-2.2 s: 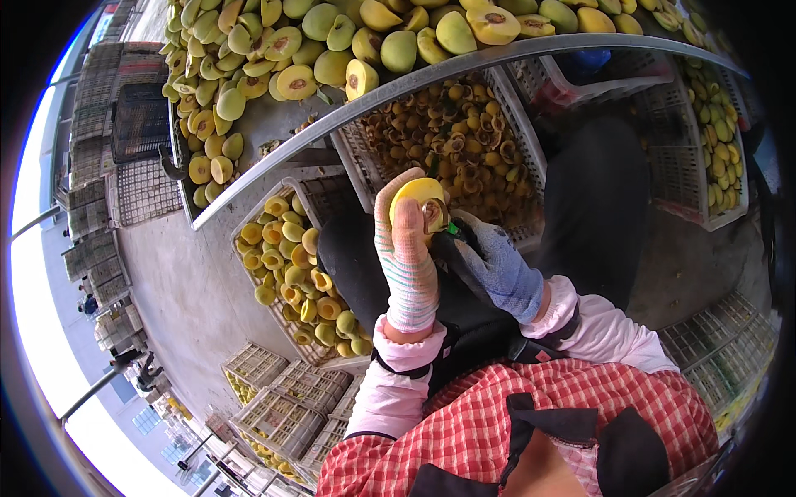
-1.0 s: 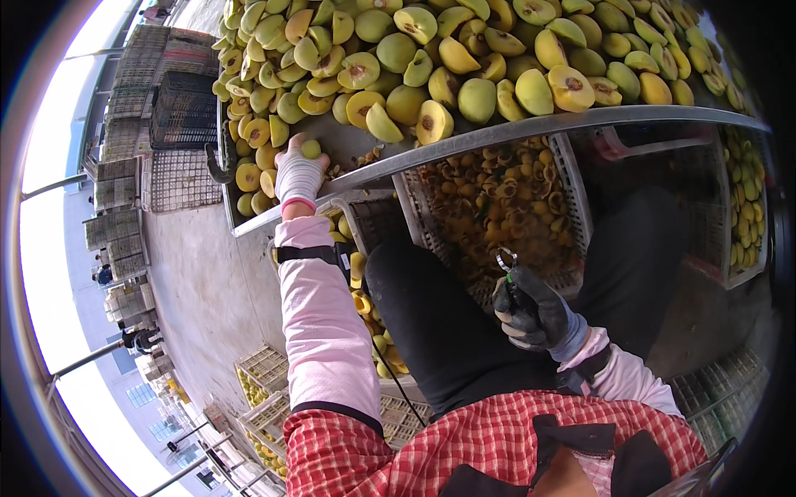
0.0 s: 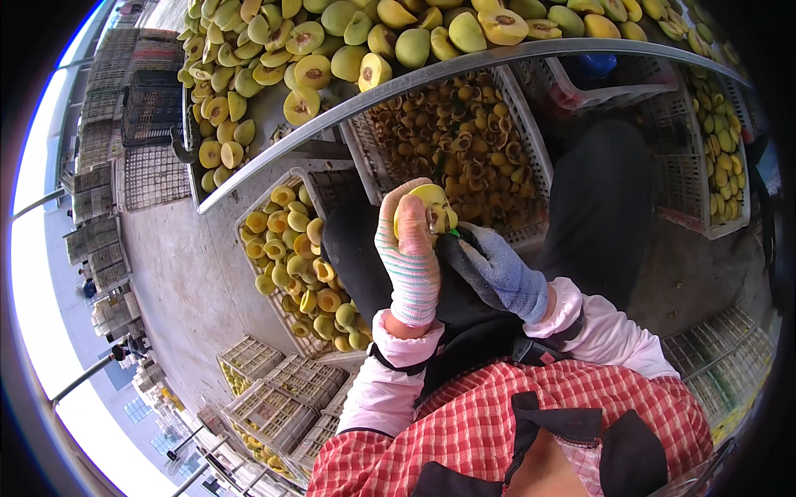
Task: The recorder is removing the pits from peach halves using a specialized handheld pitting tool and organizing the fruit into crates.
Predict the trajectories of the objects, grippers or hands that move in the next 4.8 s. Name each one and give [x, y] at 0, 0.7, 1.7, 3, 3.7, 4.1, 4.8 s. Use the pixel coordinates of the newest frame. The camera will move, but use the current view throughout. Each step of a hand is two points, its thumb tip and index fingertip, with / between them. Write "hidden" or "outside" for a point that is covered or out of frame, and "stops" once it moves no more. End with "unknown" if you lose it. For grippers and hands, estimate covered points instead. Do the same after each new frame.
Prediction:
green-collared pitting tool: [453, 232] [471, 231] [484, 252] [446, 273] [468, 245] [497, 211] [467, 205]
yellow-green peach half: [428, 211] [433, 234] [452, 236] [442, 248] [426, 229] [297, 272] hidden
left hand: [412, 192]/[425, 179] [422, 214]/[432, 194] [447, 214]/[453, 197] [423, 226]/[450, 239] [404, 204]/[428, 207] [301, 259]/[291, 253] [327, 97]/[298, 91]
right hand: [450, 249]/[444, 229] [457, 242]/[465, 217] [474, 268]/[470, 247] [452, 253]/[453, 290] [479, 232]/[475, 276] [507, 200]/[490, 228] [472, 199]/[464, 231]

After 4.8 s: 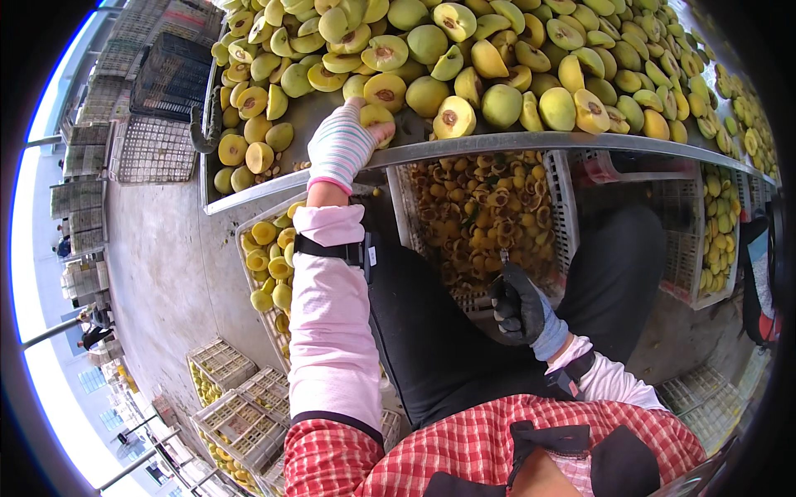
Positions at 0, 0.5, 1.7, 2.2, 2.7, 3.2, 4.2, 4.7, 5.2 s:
green-collared pitting tool: [506, 266] [505, 270] [478, 334] [514, 295] [511, 265] [562, 235] [509, 297] [500, 307] [516, 299]
yellow peach half: [376, 119] [481, 256] [473, 312] [313, 306] hidden hidden hidden hidden hidden
yellow peach half: [454, 118] [454, 118] [454, 118] [454, 118] [454, 115] [522, 195] [517, 293] [500, 305] [501, 316]
left hand: [390, 124]/[356, 106] [457, 229]/[470, 215] [464, 289]/[470, 286] [311, 292]/[301, 290] [463, 113]/[410, 93] [510, 184]/[478, 180] [504, 269]/[508, 256] [486, 282]/[486, 263] [498, 296]/[488, 275]
right hand: [513, 261]/[499, 290] [502, 280]/[505, 260] [480, 316]/[490, 352] [523, 279]/[515, 316] [525, 255]/[508, 296] [563, 234]/[546, 242] [512, 311]/[499, 313] [512, 317]/[495, 328] [504, 327]/[501, 304]

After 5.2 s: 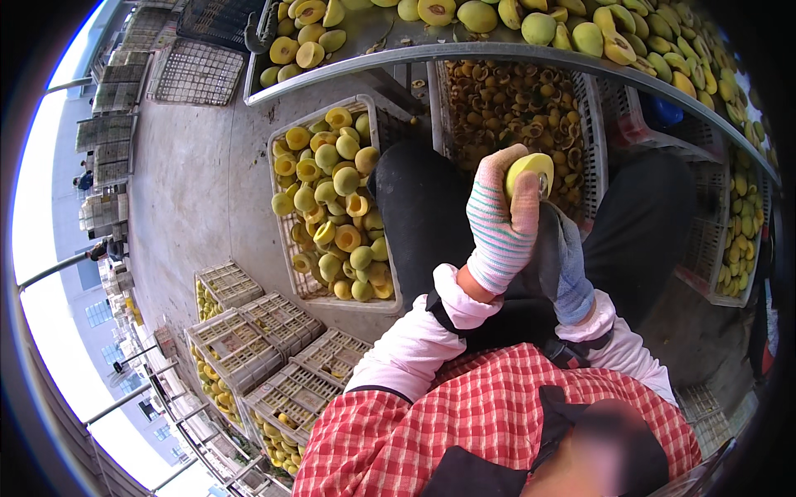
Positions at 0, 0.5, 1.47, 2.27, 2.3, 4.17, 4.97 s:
green-collared pitting tool: [544, 195] [534, 205] [523, 212] [538, 202] [539, 200] [529, 176] [524, 207]
yellow peach half: [530, 178] [526, 187] [517, 183] [348, 203] [343, 205] hidden hidden
yellow-green peach half: [478, 16] [478, 16] [478, 16] [478, 16] [478, 16] [462, 173] [507, 179]
left hand: [527, 169]/[517, 150] [509, 168]/[514, 160] [498, 165]/[507, 151] [342, 194]/[337, 192] [347, 192]/[336, 188] [450, 146]/[466, 146] [480, 168]/[482, 148]
right hand: [529, 225]/[528, 199] [536, 214]/[519, 236] [520, 222]/[524, 195] [548, 193]/[541, 217] [548, 192]/[538, 216] [534, 183]/[525, 184] [522, 214]/[523, 193]

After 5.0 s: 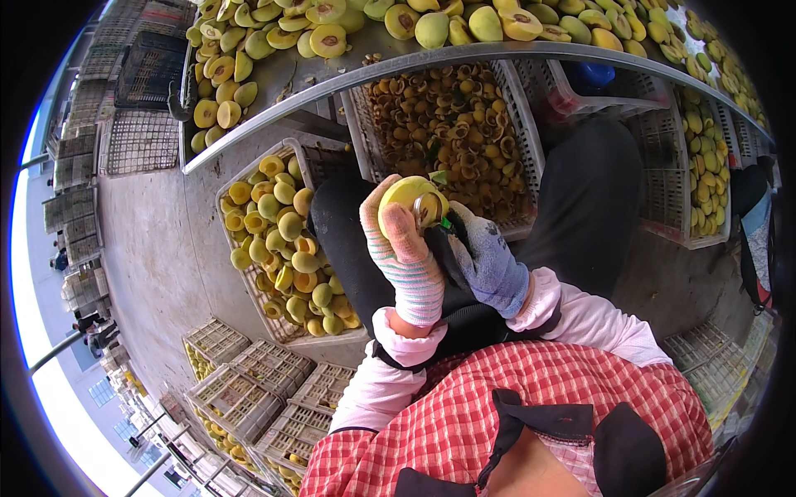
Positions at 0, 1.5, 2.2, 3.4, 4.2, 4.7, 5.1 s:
green-collared pitting tool: [444, 224] [472, 245] [467, 200] [478, 186] [453, 180] [459, 218] [476, 190]
yellow-green peach half: [413, 205] [477, 207] [431, 220] hidden hidden hidden hidden
yellow peach half: [400, 21] [400, 21] [400, 21] [402, 20] [435, 151] [459, 182] [422, 202]
left hand: [384, 201]/[390, 176] [457, 188]/[486, 190] [446, 209]/[420, 195] [412, 29]/[377, 25] [408, 140]/[425, 131] [442, 160]/[455, 160] [390, 188]/[409, 191]
right hand: [443, 232]/[442, 209] [484, 223]/[484, 268] [454, 214]/[455, 190] [484, 187]/[459, 192] [450, 188]/[451, 181] [470, 199]/[463, 243] [486, 181]/[485, 211]

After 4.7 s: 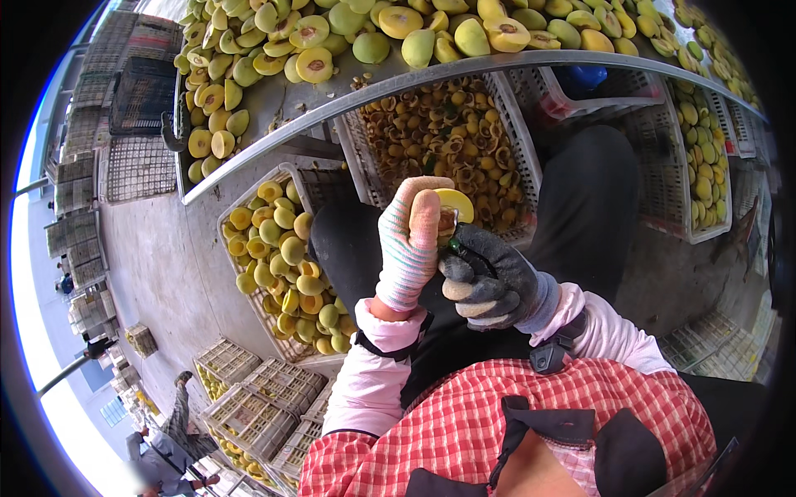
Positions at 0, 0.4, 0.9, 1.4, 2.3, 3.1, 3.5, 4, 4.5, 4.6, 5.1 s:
green-collared pitting tool: [454, 244] [469, 213] [450, 222] [439, 151] [461, 224] [471, 178] [427, 197] [446, 234] [467, 194] [456, 195] [456, 163]
yellow peach half: [450, 211] [416, 229] hidden hidden hidden hidden hidden hidden hidden hidden hidden
yellow peach half: [315, 65] [315, 65] [315, 65] [385, 148] [384, 235] hidden hidden hidden hidden hidden hidden
yellow-green peach half: [294, 68] [294, 68] [294, 68] [294, 68] [294, 68] [367, 92] [404, 160] [434, 205] [261, 278] hidden hidden
green peach half: [310, 31] [310, 31] [310, 31] [310, 31] [310, 31] [310, 31] [310, 31] [310, 31] [310, 31] [310, 31] [387, 108]
left hand: [433, 188]/[447, 185] [385, 214]/[404, 215] [314, 82]/[284, 79] [385, 130]/[385, 126] [338, 225]/[369, 215] [353, 98]/[360, 87] [392, 190]/[397, 139] [412, 197]/[439, 191] [266, 254]/[260, 254] [276, 208]/[263, 205] [365, 110]/[373, 90]
right hand: [463, 223]/[459, 269] [480, 203]/[479, 235] [457, 222]/[433, 228] [438, 164]/[427, 186] [468, 210]/[472, 251] [472, 161]/[455, 201] [423, 221]/[417, 198] [448, 221]/[453, 272] [479, 181]/[471, 212] [470, 184]/[457, 216] [456, 163]/[444, 181]

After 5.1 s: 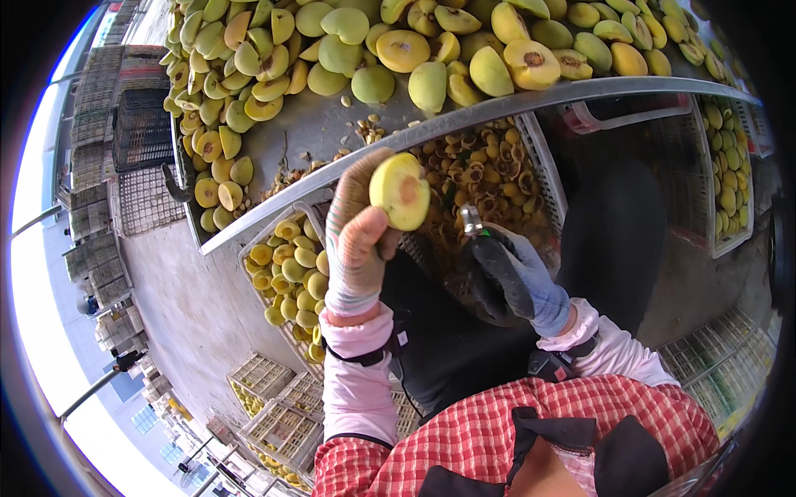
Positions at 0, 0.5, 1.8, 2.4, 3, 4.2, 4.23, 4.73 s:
green-collared pitting tool: [478, 234] [467, 282] [487, 254] [481, 245] [467, 256] [477, 296] [473, 302] [467, 308]
green peach half: [399, 191] [436, 268] [402, 307] hidden hidden hidden hidden hidden
green peach half: [372, 84] [372, 84] [372, 84] [365, 88] [445, 245] [450, 307] [454, 308] [465, 309]
left hand: [375, 201]/[381, 152] [420, 263]/[431, 230] [374, 307]/[379, 291] [383, 97]/[349, 72] [434, 247]/[436, 197] [417, 275]/[451, 256] [415, 278]/[449, 256] [431, 289]/[451, 266]
right hand: [478, 238]/[465, 251] [466, 297]/[464, 267] [469, 275]/[472, 266] [480, 253]/[477, 254] [467, 268]/[467, 242] [474, 307]/[476, 292] [474, 311]/[474, 297] [459, 319]/[453, 314]

